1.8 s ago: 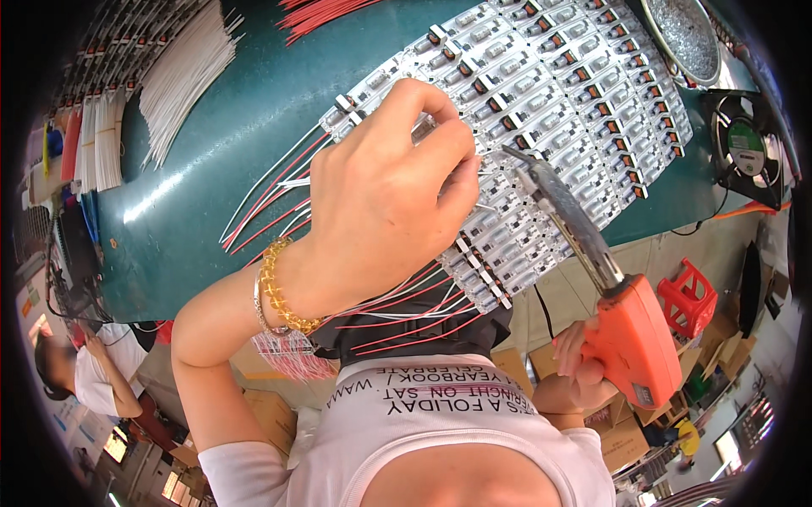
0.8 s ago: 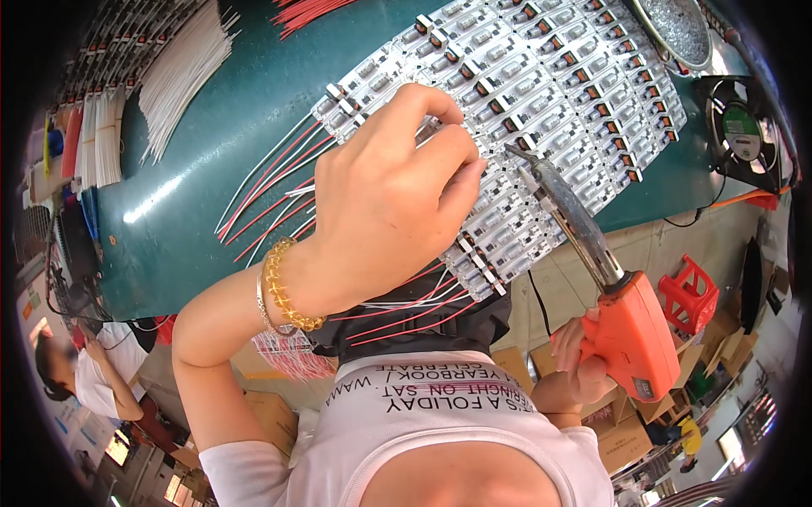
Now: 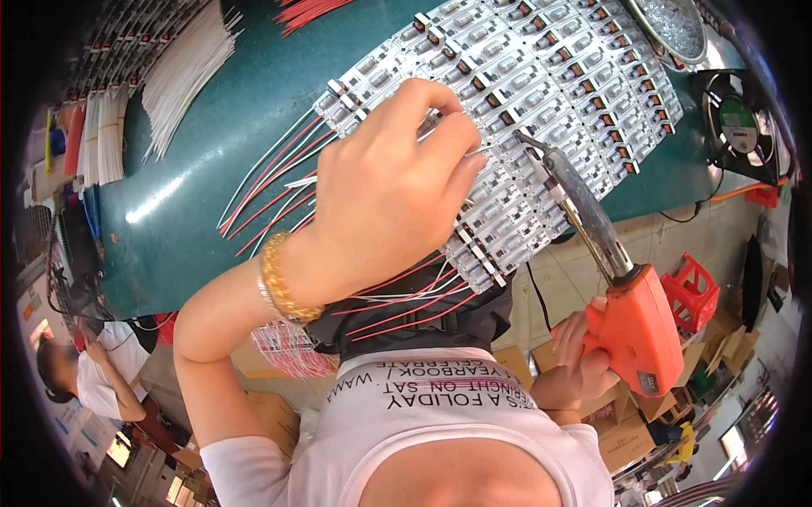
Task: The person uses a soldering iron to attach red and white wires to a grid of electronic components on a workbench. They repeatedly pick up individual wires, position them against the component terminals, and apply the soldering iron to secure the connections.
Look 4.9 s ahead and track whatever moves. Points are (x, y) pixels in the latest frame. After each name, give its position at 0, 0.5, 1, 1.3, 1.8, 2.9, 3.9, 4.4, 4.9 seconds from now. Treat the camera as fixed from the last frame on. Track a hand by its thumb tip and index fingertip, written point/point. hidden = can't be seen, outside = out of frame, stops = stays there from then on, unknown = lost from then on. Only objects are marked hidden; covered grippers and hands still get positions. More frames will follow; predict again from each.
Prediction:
orange soldering gun: (631, 289) (639, 294) (635, 304) (633, 311) (615, 307) (646, 268) (646, 301) (612, 350) (592, 334)
small bunch of white wires: (429, 127) (415, 142) (507, 154) hidden hidden hidden hidden hidden hidden
small bunch of white wires: hidden hidden hidden hidden hidden hidden (263, 75) (291, 232) (295, 226)
left hand: (462, 161)/(459, 154) (402, 127)/(394, 121) (470, 162)/(482, 150) (467, 162)/(477, 154) (478, 177)/(474, 181) (279, 94)/(267, 74) (242, 71)/(232, 70) (438, 207)/(431, 206) (434, 207)/(430, 206)
right hand: (601, 362)/(600, 288) (604, 366)/(606, 294) (599, 383)/(597, 304) (587, 379)/(587, 313) (569, 375)/(571, 330) (605, 344)/(603, 269) (593, 371)/(602, 294) (570, 405)/(578, 332) (560, 406)/(568, 333)

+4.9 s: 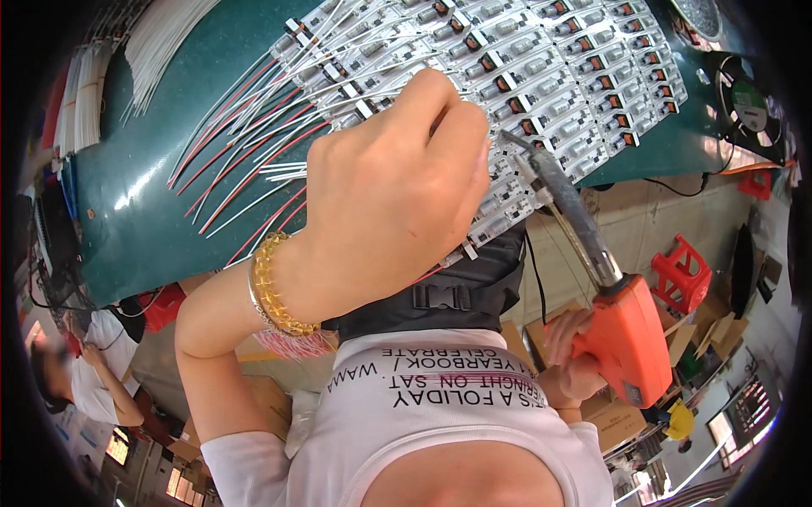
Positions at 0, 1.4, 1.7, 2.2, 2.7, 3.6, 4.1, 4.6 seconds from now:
orange soldering gun: (618, 298) (616, 306) (623, 314) (635, 312) (604, 311) (632, 322) (598, 322) (629, 322)
small bunch of white wires: (292, 171) (314, 185) (316, 187) (310, 187) (319, 206) (325, 214) (337, 223) (336, 217)
left hand: (457, 149)/(457, 145) (482, 156)/(481, 156) (484, 156)/(483, 156) (483, 158)/(488, 154) (476, 179)/(481, 181) (490, 196)/(489, 193) (490, 192)/(493, 196) (486, 198)/(491, 198)
right hand: (588, 376)/(591, 297) (564, 376)/(582, 313) (576, 392)/(591, 311) (590, 394)/(600, 311) (561, 365)/(552, 335) (589, 385)/(583, 320) (552, 367)/(546, 345) (589, 389)/(587, 319)

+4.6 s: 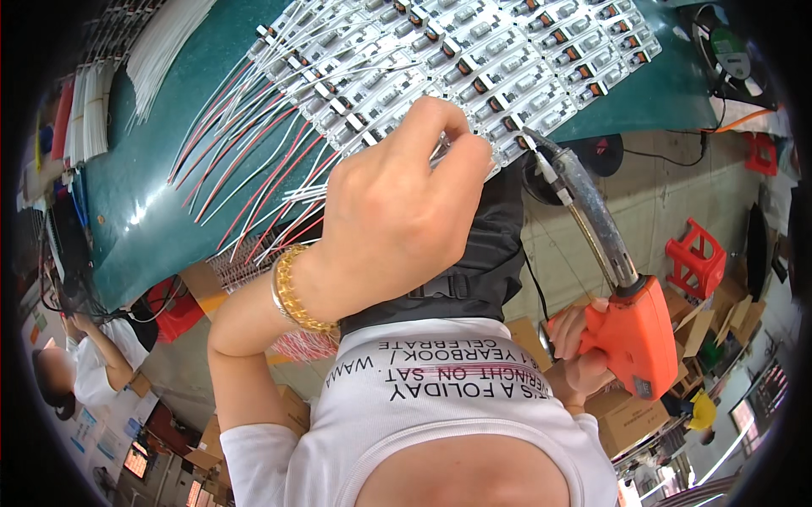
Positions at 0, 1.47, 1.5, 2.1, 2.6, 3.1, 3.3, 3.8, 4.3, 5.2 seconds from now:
orange soldering gun: (633, 297) (668, 199) (672, 186) (575, 81) (595, 110) (608, 121) (607, 145) (594, 147) (618, 143) (603, 164)
small bunch of red wires: hidden hidden hidden (296, 29) (295, 30) (286, 34) (301, 41) (329, 32) outside (327, 40)
left hand: (459, 168)/(461, 165) outside outside (319, 12)/(298, 23) (317, 15)/(294, 24) (319, 16)/(300, 24) (322, 28)/(303, 28) (326, 34)/(311, 31) (296, 16)/(285, 12) (336, 38)/(320, 42)
right hand: (594, 372)/(589, 297) (619, 278)/(613, 190) (621, 281)/(615, 175) (553, 197)/(545, 137) (571, 234)/(556, 168) (575, 244)/(565, 164) (575, 263)/(565, 182) (575, 266)/(569, 183) (572, 258)/(568, 170) (592, 283)/(570, 189)

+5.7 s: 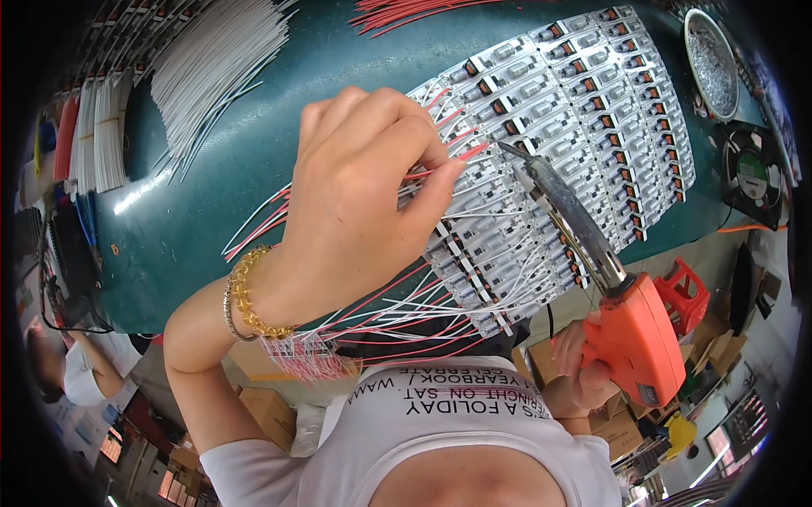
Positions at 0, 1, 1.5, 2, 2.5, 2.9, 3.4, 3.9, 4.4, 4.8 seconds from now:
orange soldering gun: (624, 297) (630, 312) (613, 315) (630, 319) (611, 313) (620, 320) (624, 329) (613, 326) (631, 318) (641, 305)
small bunch of red wires: (425, 172) (426, 190) (427, 198) (484, 177) (440, 214) (446, 213) (500, 208) (488, 219) stops
left hand: (432, 168)/(426, 169) (443, 182)/(437, 180) (448, 189)/(439, 185) (439, 174)/(443, 168) (464, 193)/(454, 199) (466, 190)/(457, 200) (468, 206)/(477, 200) (470, 208)/(479, 214) (482, 162)/(487, 162) outside
right hand: (600, 383)/(592, 300) (592, 400)/(592, 318) (555, 358)/(553, 337) (579, 386)/(594, 317) (581, 378)/(570, 341) (573, 392)/(588, 323) (597, 384)/(592, 313) (580, 396)/(596, 329) (596, 384)/(598, 312) (610, 367)/(608, 301)

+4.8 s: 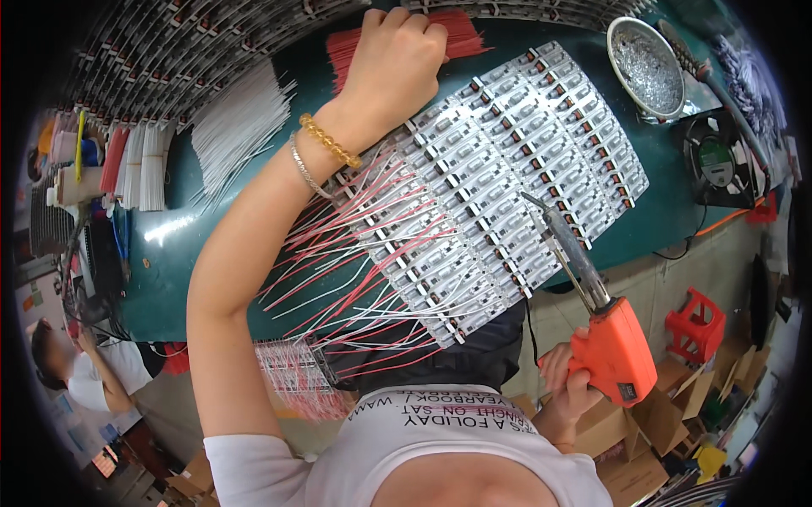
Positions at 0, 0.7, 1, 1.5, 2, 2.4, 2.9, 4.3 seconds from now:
orange soldering gun: (608, 316) (610, 345) (591, 349) (595, 354) (608, 361) (592, 363) (599, 369) (587, 356)
small bunch of red wires: (444, 56) (401, 260) (413, 266) (422, 265) (457, 260) (436, 278) (436, 278) (428, 277)
left hand: (439, 55)/(430, 49) (426, 252)/(416, 257) (435, 256)/(423, 264) (439, 257)/(427, 263) (442, 268)/(433, 273) (447, 268)/(439, 278) stops
right hand: (579, 379)/(577, 319) (579, 415)/(576, 347) (556, 417)/(561, 371) (551, 421)/(570, 358) (568, 427)/(566, 370) (553, 414)/(542, 400) (551, 414)/(541, 406) (549, 413)/(544, 383)

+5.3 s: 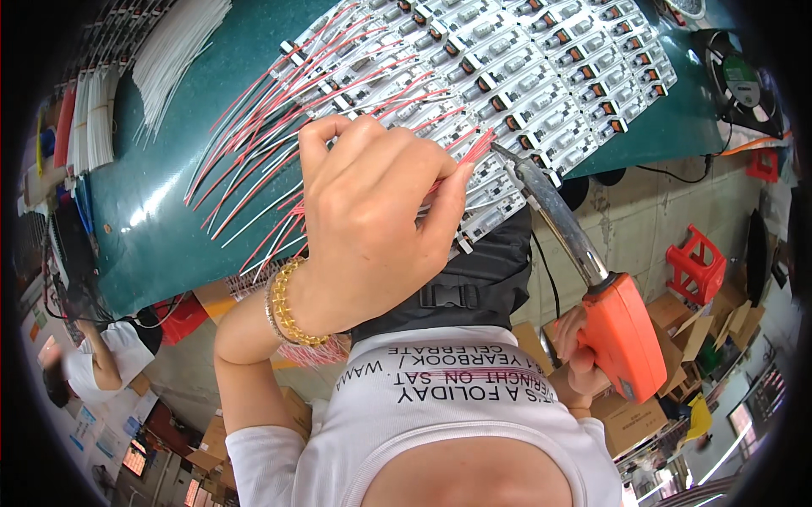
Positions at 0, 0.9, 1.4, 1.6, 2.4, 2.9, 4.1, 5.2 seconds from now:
orange soldering gun: (606, 294) (639, 314) (609, 305) (616, 310) (606, 314) (623, 319) (616, 331) (626, 337)
small bunch of red wires: (438, 185) (491, 180) (451, 200) (450, 201) (493, 185) (499, 186) (503, 207) (501, 207)
left hand: (454, 169)/(444, 178) (465, 183)/(459, 194) (464, 184)/(456, 198) (464, 184)/(456, 197) (475, 191)/(475, 201) (473, 189)/(479, 191) (479, 212)/(482, 223) (472, 215)/(480, 223)
right hand: (578, 348)/(561, 325) (600, 389)/(604, 295) (575, 353)/(558, 340) (574, 362)/(558, 339) (577, 366)/(561, 341) (593, 382)/(592, 319) (578, 376)/(564, 360) (591, 380)/(587, 338)

